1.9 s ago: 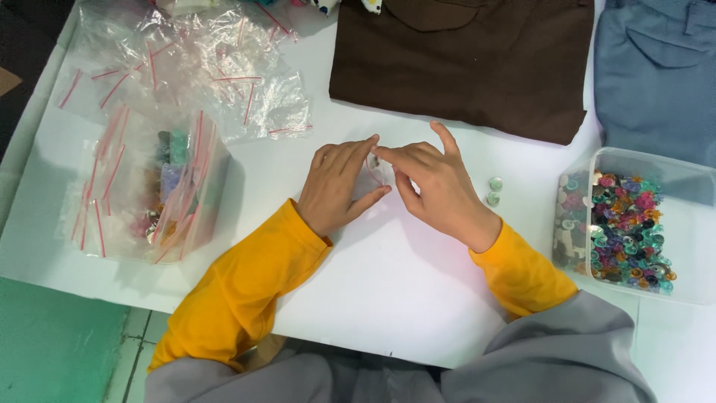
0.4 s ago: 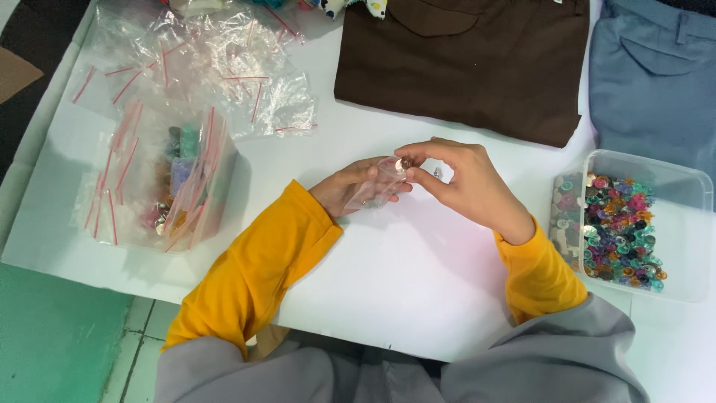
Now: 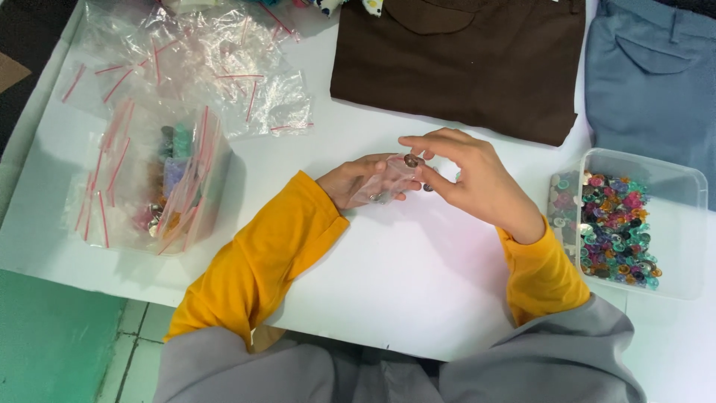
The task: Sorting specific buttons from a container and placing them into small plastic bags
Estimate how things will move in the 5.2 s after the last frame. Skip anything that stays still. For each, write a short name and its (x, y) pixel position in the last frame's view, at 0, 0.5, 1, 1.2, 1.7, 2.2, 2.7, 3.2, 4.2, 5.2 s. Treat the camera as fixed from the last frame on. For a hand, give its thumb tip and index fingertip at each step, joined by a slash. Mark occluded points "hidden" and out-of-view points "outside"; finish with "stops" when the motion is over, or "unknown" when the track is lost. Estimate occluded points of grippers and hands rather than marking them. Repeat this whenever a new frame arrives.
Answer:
small clear zip bag: (384, 181) (380, 170) (385, 181) (392, 190) (391, 189) (394, 152) (438, 162) (434, 162) (433, 165) (442, 195)
silver metal button: (411, 161) (380, 187) hidden hidden hidden hidden hidden hidden hidden hidden
silver metal button: (435, 171) (435, 171) (440, 149) (432, 161) hidden hidden hidden hidden hidden hidden
silver metal button: (493, 171) (493, 171) (493, 171) (493, 171) (493, 171) (517, 164) (531, 159) hidden hidden hidden
silver metal button: (470, 196) (470, 196) (470, 196) (470, 196) (470, 196) (470, 196) (470, 196) hidden hidden (474, 177)
left hand: (384, 163)/(417, 162) (369, 141)/(408, 145) (380, 159)/(415, 159) (389, 177)/(422, 174) (386, 172)/(421, 172) (384, 119)/(419, 127) (435, 133)/(465, 140) (428, 134)/(460, 140) (418, 121)/(462, 143) (447, 178)/(470, 184)
right hand: (421, 170)/(401, 145) (442, 187)/(431, 163) (435, 155)/(432, 149) (427, 168)/(427, 159) (436, 166)/(422, 156) (461, 203)/(456, 191) (499, 166)/(495, 159) (473, 170)/(468, 168) (486, 196)/(485, 180) (483, 183)/(470, 167)

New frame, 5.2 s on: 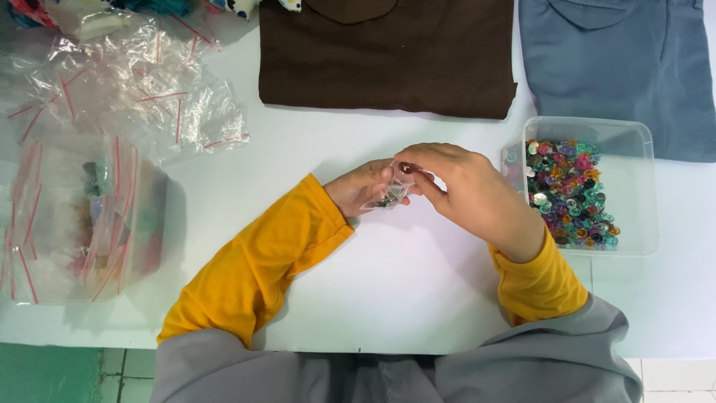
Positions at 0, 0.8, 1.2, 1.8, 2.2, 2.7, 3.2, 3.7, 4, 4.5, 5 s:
small clear zip bag: (390, 188) (396, 132) (409, 117) (406, 122) (395, 115) (395, 121) (399, 123) (405, 130) (408, 126) (402, 109) (407, 112)
left hand: (390, 170)/(419, 172) (392, 141)/(400, 134) (399, 147)/(394, 121) (405, 154)/(401, 130) (396, 143)/(391, 124) (391, 135)/(392, 130) (389, 134)/(393, 128) (389, 134)/(394, 128) (396, 142)/(398, 135) (402, 150)/(393, 120) (396, 147)/(387, 120)
right hand: (416, 173)/(398, 159) (412, 131)/(416, 119) (410, 119)/(409, 115) (405, 126)/(401, 128) (399, 139)/(402, 129) (403, 137)/(397, 137) (416, 123)/(401, 128) (400, 126)/(398, 127) (406, 123)/(403, 126) (402, 132)/(403, 121) (397, 142)/(399, 124)

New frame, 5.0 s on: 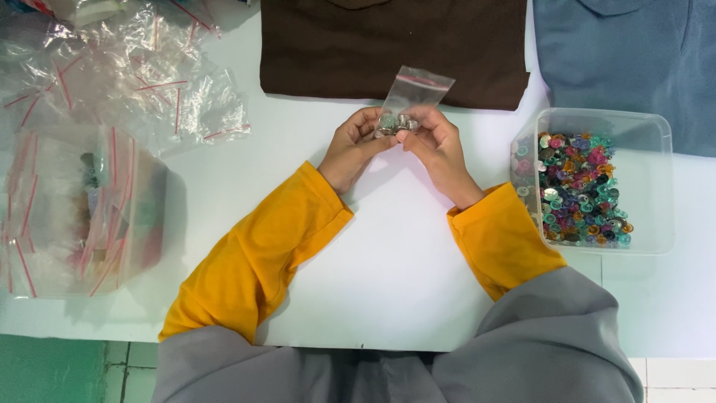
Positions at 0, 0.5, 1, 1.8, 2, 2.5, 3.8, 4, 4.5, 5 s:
small clear zip bag: (411, 103) (404, 100) (403, 96) (405, 98) (406, 105) (405, 115) (394, 156) stops
left hand: (399, 140)/(390, 111) (398, 139)/(393, 114) (398, 138)/(395, 115) (401, 139)/(392, 132) (407, 144)/(396, 133) (394, 126)/(395, 120) (393, 128)/(387, 131) (397, 129)/(396, 132) (393, 128)/(396, 130) (392, 126)/(396, 134)
right hand: (400, 134)/(403, 116) (405, 125)/(402, 117) (402, 127)/(402, 117) (403, 129)/(402, 121) (404, 132)/(404, 118) (406, 124)/(399, 123) (403, 125)/(404, 131) stops

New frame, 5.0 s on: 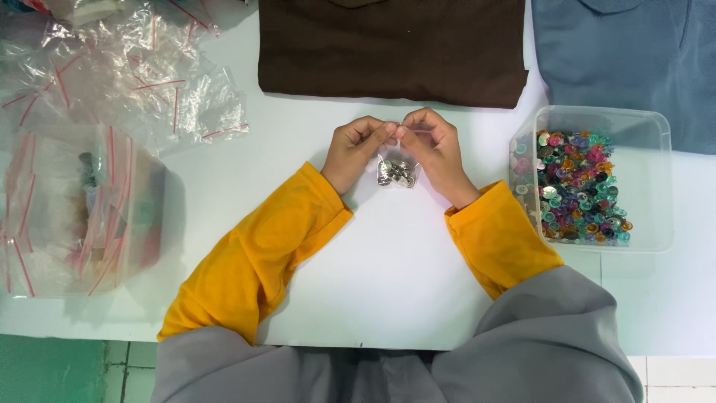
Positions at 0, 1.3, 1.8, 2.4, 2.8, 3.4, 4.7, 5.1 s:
small clear zip bag: (398, 157) (390, 147) (389, 154) (388, 163) (373, 182) (215, 238) (29, 261) (70, 246)
left hand: (391, 125)/(395, 133) (377, 111)/(372, 125) (392, 125)/(391, 130) (397, 135)/(392, 135) (374, 150)/(371, 155) (229, 233)/(214, 230) (60, 274)/(53, 260) (83, 265)/(84, 255)
right hand: (401, 128)/(405, 130) (415, 116)/(416, 127) (402, 125)/(407, 131) (396, 136)/(401, 139) (382, 168)/(384, 166) (220, 223)/(208, 219) outside/(87, 261) (121, 261)/(108, 249)

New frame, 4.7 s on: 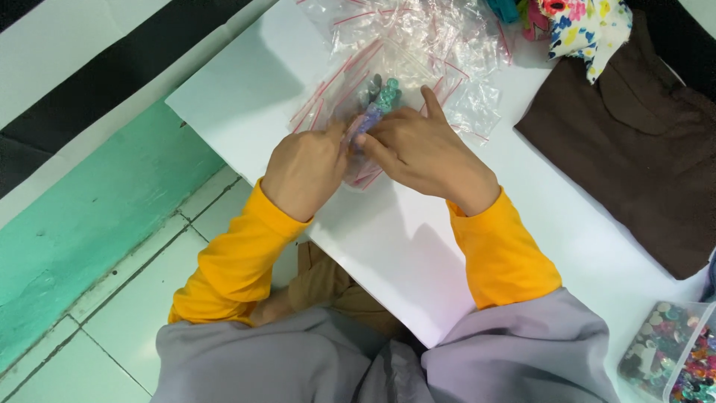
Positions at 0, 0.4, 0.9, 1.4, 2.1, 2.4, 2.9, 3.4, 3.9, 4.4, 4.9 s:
small clear zip bag: (352, 134) (358, 140) (355, 130) (364, 145) hidden hidden hidden (351, 154) (351, 154) hidden hidden
left hand: (339, 153)/(339, 139) (350, 157)/(350, 150) (332, 146)/(338, 140) (342, 157)/(343, 159) (361, 170)/(355, 169) (367, 165)/(359, 166) (397, 163)/(397, 146) (479, 214)/(476, 196) (552, 259)/(561, 240) (663, 357)/(714, 365) (654, 370)/(714, 356)
right hand: (356, 138)/(376, 162) (401, 181)/(387, 163) (390, 188)/(368, 185) (380, 190)/(364, 171) (385, 188)/(372, 168) (390, 182)/(374, 157) (415, 188)/(409, 164) (490, 211)/(490, 201) (566, 264)/(573, 254) outside outside

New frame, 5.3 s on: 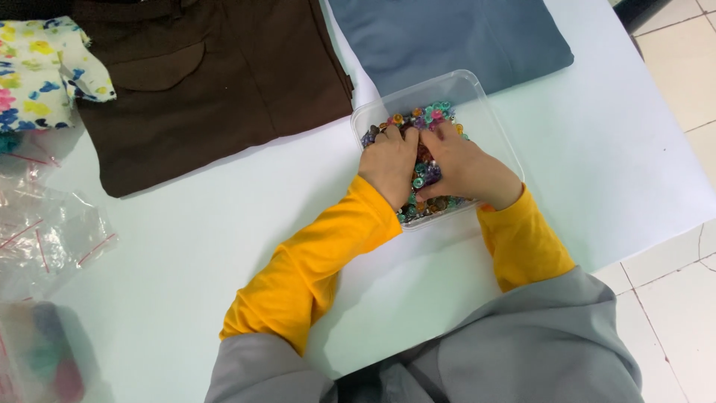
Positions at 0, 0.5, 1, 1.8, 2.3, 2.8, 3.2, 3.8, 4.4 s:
left hand: (394, 157)/(405, 145) (408, 148)/(417, 138) (401, 135)/(418, 127) (403, 185)/(419, 141) (398, 148)/(405, 138) (413, 154)/(417, 130) (399, 166)/(409, 151) (403, 138)/(409, 120) (395, 148)/(402, 143)
right hand: (414, 203)/(420, 143) (432, 147)/(421, 127) (436, 129)/(422, 114) (420, 176)/(421, 135) (423, 134)/(417, 121) (431, 130)/(432, 121) (424, 171)/(423, 150) (441, 138)/(429, 121) (437, 154)/(437, 150)

